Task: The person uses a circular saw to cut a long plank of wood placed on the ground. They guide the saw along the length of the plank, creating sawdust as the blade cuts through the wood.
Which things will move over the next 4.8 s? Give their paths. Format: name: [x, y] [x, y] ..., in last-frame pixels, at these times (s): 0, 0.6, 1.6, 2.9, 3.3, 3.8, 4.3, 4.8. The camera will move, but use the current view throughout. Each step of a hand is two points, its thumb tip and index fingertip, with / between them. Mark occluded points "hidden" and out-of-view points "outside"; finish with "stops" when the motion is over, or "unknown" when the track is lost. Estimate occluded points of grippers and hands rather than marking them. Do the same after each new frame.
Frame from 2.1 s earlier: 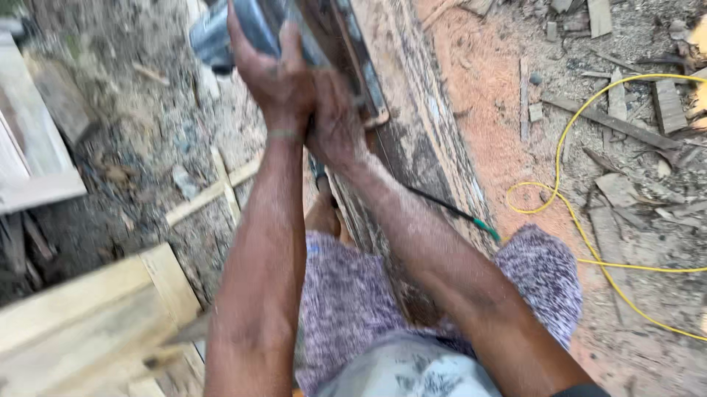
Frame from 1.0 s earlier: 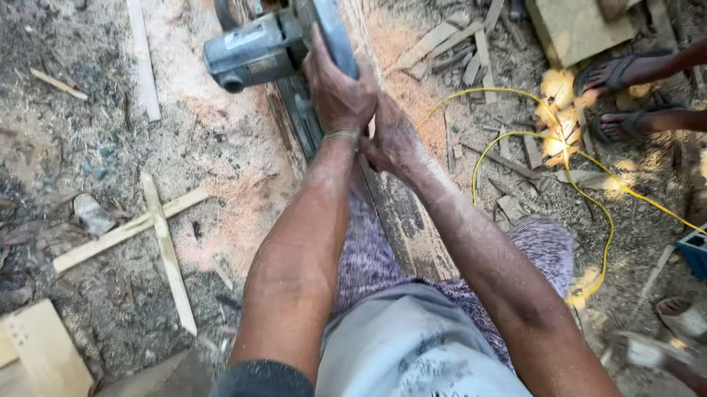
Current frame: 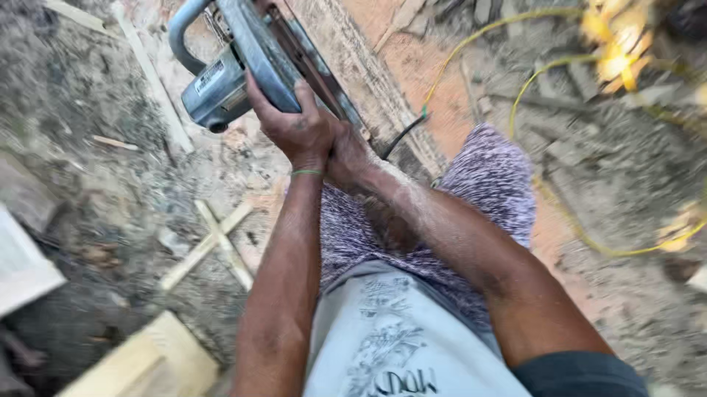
large grey circular saw: [260, 66] [258, 45] [254, 35] [251, 19] [248, 13] [243, 6] [232, 10] [228, 18]
left hand: [298, 91]/[247, 76] [289, 79]/[235, 66] [280, 71]/[225, 50] [271, 54]/[209, 27] [266, 52]/[205, 23] [260, 49]/[201, 25] [256, 48]/[201, 23] [254, 41]/[197, 14]
right hand: [297, 159]/[297, 140] [293, 144]/[298, 121] [284, 141]/[291, 113] [270, 122]/[280, 100] [268, 119]/[277, 91] [266, 115]/[274, 90] [271, 114]/[275, 92] [269, 117]/[267, 86]

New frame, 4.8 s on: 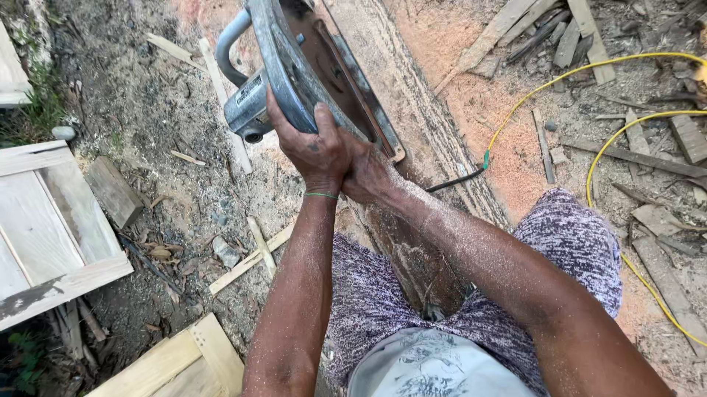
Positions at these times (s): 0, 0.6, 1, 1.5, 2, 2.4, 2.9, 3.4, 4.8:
large grey circular saw: [296, 75] [288, 63] [284, 72] [306, 104] [299, 85] [281, 67] [282, 61] [279, 53] [275, 36]
left hand: [318, 104]/[267, 76] [312, 94]/[262, 67] [375, 133]/[274, 117] [541, 246]/[455, 170] [335, 94]/[267, 88] [321, 85]/[291, 75] [322, 82]/[296, 69] [318, 79]/[295, 64] [310, 63]/[292, 54]
right hand: [322, 166]/[325, 135] [314, 154]/[319, 118] [312, 151]/[321, 112] [309, 144]/[326, 115] [324, 141]/[333, 106] [319, 138]/[320, 111] [312, 134]/[317, 106] [310, 133]/[318, 105] [298, 118]/[309, 92]

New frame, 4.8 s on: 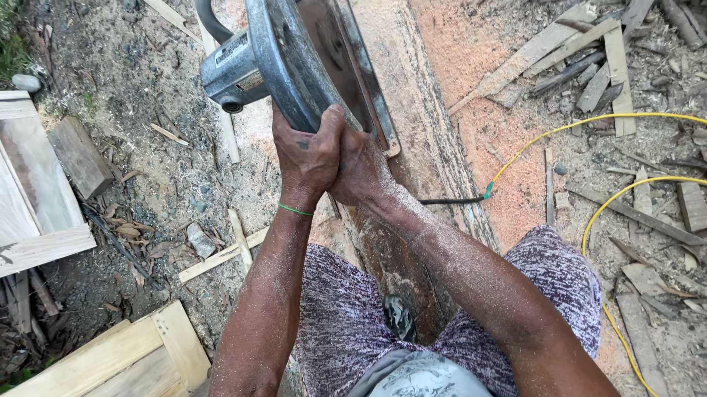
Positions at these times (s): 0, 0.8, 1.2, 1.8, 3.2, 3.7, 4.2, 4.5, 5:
large grey circular saw: [296, 66] [296, 48] [291, 41] [289, 40] [283, 57] [305, 49] [299, 25] [295, 14] outside
black and yellow power cord: [488, 191] [488, 191] [488, 191] [488, 191] [537, 119] [508, 97] [495, 117] [492, 120] [499, 100]
left hand: [334, 108]/[313, 91] [329, 93]/[310, 78] [325, 87]/[306, 71] [321, 79]/[303, 66] [304, 72]/[275, 49] [306, 61]/[283, 38] [299, 51]/[258, 20] [296, 48]/[258, 19] [292, 40]/[258, 9]
right hand: [307, 157]/[324, 129] [301, 146]/[318, 115] [300, 142]/[318, 109] [294, 134]/[314, 100] [536, 152]/[546, 145] [522, 129]/[525, 125] [520, 150]/[522, 146] [516, 152]/[519, 144] [509, 123]/[513, 110]

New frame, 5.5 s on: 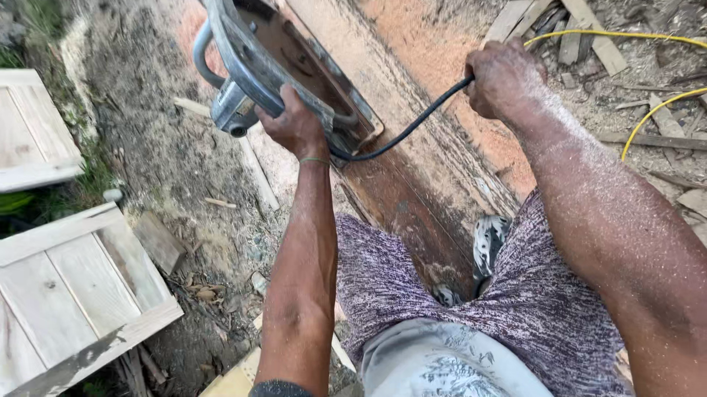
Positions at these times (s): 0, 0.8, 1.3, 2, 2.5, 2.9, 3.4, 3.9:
large grey circular saw: [271, 68] [263, 65] [261, 73] [254, 60] [252, 66] [249, 65] [244, 61] [240, 53]
black and yellow power cord: [481, 73] [449, 101] stops
left hand: [286, 93]/[274, 94] [280, 84]/[266, 87] [278, 80]/[269, 83] [270, 69]/[264, 72] [277, 74]/[259, 69] [265, 65]/[262, 67] [266, 63]/[259, 63] [261, 57]/[237, 55]
right hand: [480, 95]/[475, 86] [326, 150]/[325, 115] [317, 151]/[323, 107] [311, 142]/[315, 105] [313, 136]/[311, 105] [318, 139]/[309, 99] [312, 132]/[306, 95] [308, 125]/[304, 90]

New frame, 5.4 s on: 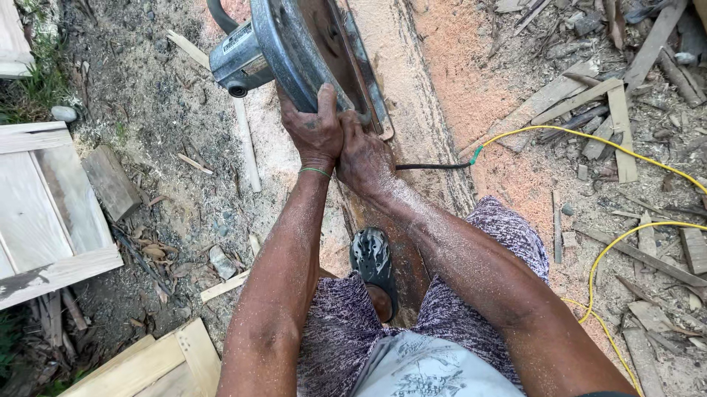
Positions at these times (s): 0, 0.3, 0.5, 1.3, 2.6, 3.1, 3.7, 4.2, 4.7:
large grey circular saw: [296, 57] [294, 50] [291, 47] [286, 43] [283, 29] [277, 15] [227, 15] outside outside
left hand: [326, 82]/[297, 65] [324, 75]/[295, 58] [321, 70]/[295, 55] [317, 68]/[297, 58] [311, 48]/[289, 39] [310, 39]/[289, 27] [316, 57]/[262, 32] [305, 38]/[249, 12] [285, 9]/outside
right hand: [333, 154]/[346, 116] [334, 148]/[343, 108] [336, 143]/[343, 104] [332, 139]/[348, 92] [335, 124]/[343, 75] [335, 119]/[342, 72] [316, 127]/[324, 73] [327, 43]/[288, 41] [276, 83]/[299, 42]

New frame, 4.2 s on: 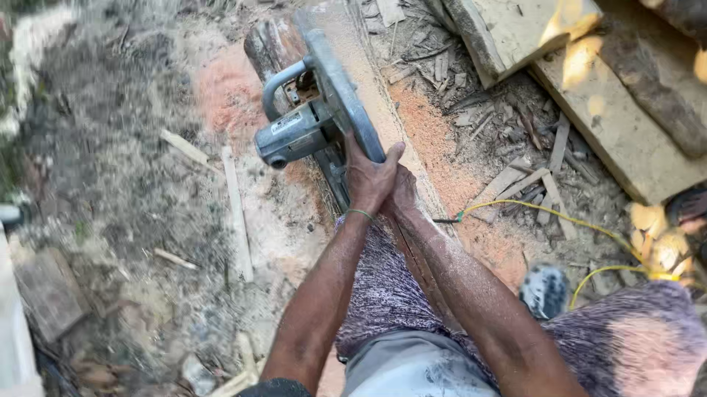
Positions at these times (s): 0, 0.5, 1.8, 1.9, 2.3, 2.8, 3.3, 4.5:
large grey circular saw: [323, 116] [345, 102] [356, 87] [356, 87] [356, 85] [355, 80] [344, 77] [325, 97]
left hand: [401, 145]/[343, 126] [389, 127]/[360, 120] [380, 117]/[357, 105] [380, 117]/[356, 105] [379, 113]/[355, 99] [375, 108]/[349, 93] [369, 106]/[335, 92] [385, 160]/[353, 143]
right hand: [401, 147]/[359, 145] [363, 174]/[374, 146] [351, 173]/[361, 149] [350, 173]/[361, 148] [346, 170]/[359, 149] [347, 162]/[358, 140] [347, 159]/[355, 135] [361, 169]/[370, 149]

